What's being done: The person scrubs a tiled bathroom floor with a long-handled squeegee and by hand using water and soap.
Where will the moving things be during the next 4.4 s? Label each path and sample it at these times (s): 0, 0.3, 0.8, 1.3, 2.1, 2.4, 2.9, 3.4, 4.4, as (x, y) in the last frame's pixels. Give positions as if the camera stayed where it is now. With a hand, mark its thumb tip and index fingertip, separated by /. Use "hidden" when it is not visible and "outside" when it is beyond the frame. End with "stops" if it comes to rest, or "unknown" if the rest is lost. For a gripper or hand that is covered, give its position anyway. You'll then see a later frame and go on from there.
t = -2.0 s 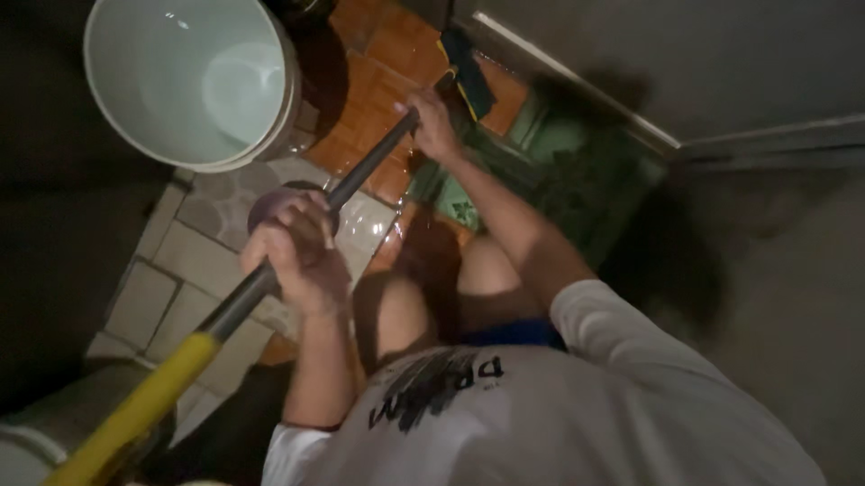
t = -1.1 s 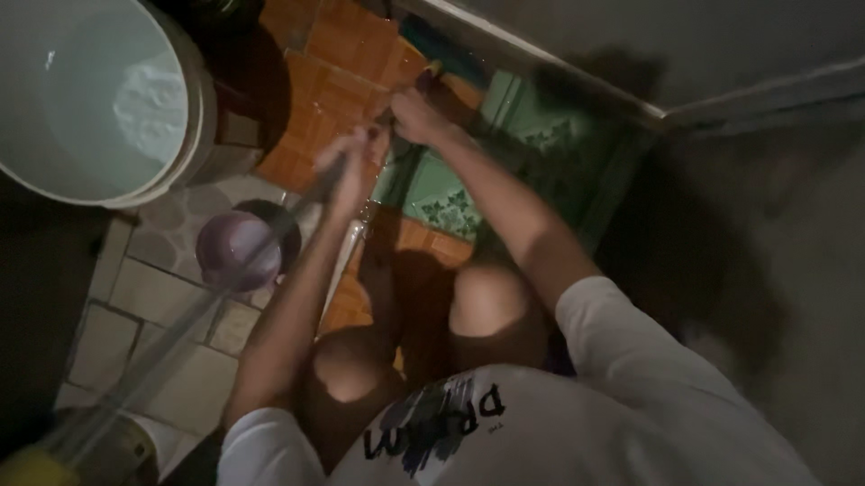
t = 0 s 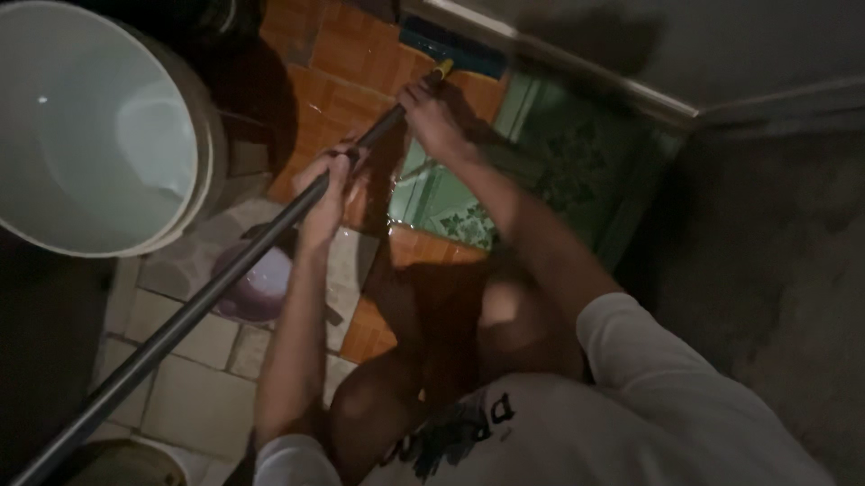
long-handled floor squeegee with teal and yellow head: (280, 227) (283, 250) (277, 259) (269, 247) (300, 250) (286, 256) (284, 190) (255, 250) (335, 302)
left hand: (348, 154)/(357, 160) (332, 208)/(330, 203) (327, 197)/(328, 209) (396, 248)/(393, 222) (372, 180)/(361, 184) (366, 171)/(361, 174) (398, 132)/(388, 148) (336, 205)/(330, 217) (366, 253)/(363, 218)
right hand: (413, 111)/(399, 92) (404, 119)/(388, 100) (406, 112)/(397, 98) (406, 115)/(402, 109) (390, 104)/(383, 107) (403, 100)/(395, 103) (457, 88)/(445, 94) (503, 97)/(504, 98) (482, 83)/(484, 90)

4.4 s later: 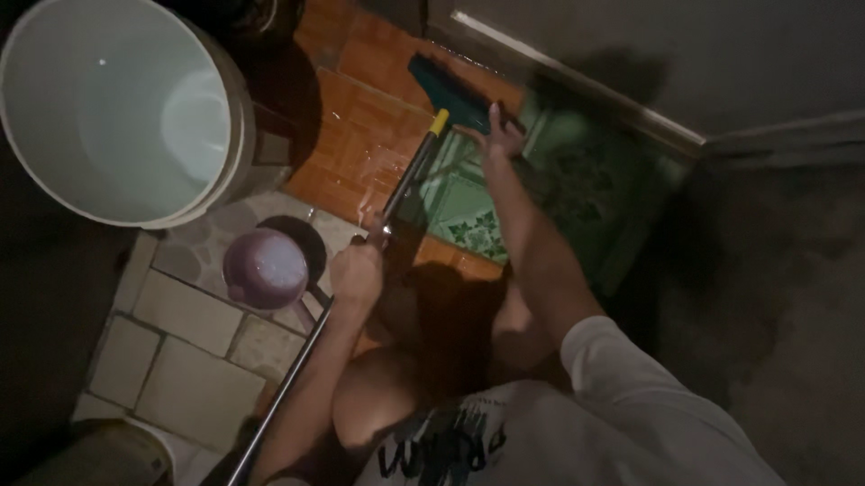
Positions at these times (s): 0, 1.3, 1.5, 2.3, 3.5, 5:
long-handled floor squeegee with teal and yellow head: (338, 294) (380, 264) (413, 236) (442, 219) (415, 248) (349, 239)
left hand: (373, 248)/(374, 213) (409, 193)/(407, 168) (455, 204)/(459, 173) (484, 220)/(485, 204) (518, 223)/(519, 213) (439, 196)/(436, 198)
right hand: (497, 98)/(499, 105) (432, 123)/(426, 132) (483, 141)/(474, 148) (535, 157)/(525, 158) (577, 162)/(566, 162) (502, 130)/(488, 135)

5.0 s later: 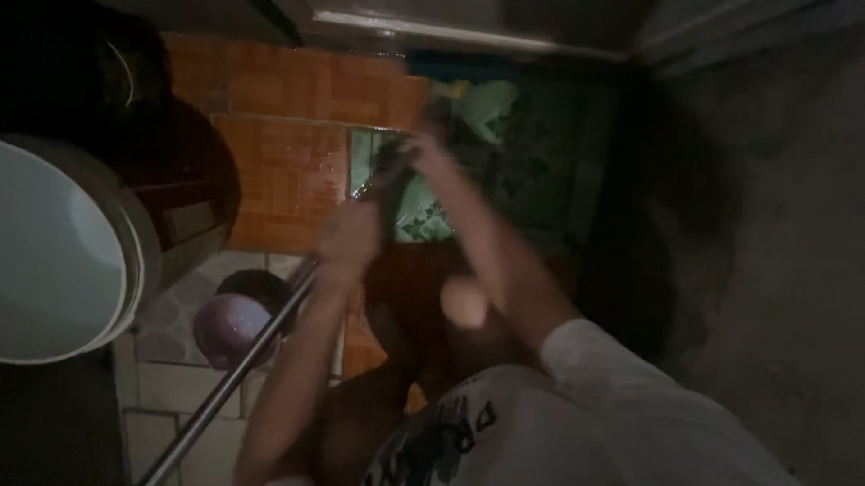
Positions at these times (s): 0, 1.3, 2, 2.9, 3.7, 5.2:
long-handled floor squeegee with teal and yellow head: (304, 283) (333, 291) (355, 295) (362, 264) (393, 241) (338, 316)
left hand: (368, 216)/(369, 217) (343, 230)/(344, 229) (341, 260)/(337, 238) (357, 246)/(349, 220) (396, 238)/(389, 215) (387, 258)/(388, 263)
right hand: (423, 116)/(411, 125) (375, 116)/(366, 135) (331, 212)/(336, 195) (359, 192)/(362, 153) (386, 182)/(401, 151) (424, 192)/(417, 187)

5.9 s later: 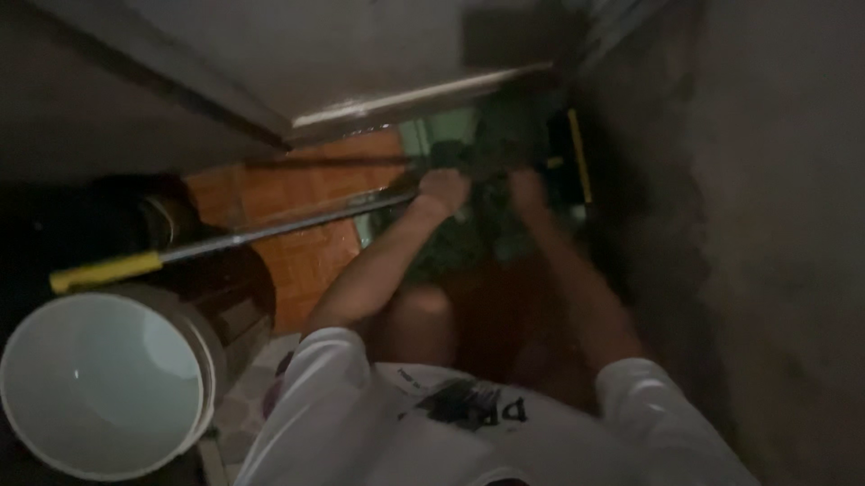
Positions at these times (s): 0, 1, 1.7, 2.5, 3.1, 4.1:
long-handled floor squeegee with teal and yellow head: (345, 209) (299, 301) (291, 343) (282, 314) (275, 302) (324, 333)
left hand: (456, 192)/(455, 193) (353, 228)/(353, 230) (339, 280)/(344, 256) (345, 244)/(356, 217) (344, 239)/(345, 205) (314, 320)/(312, 286)
right hand: (507, 164)/(501, 153) (386, 172)/(380, 168) (361, 226)/(349, 218) (365, 202)/(364, 190) (369, 199)/(366, 190) (344, 280)/(325, 258)

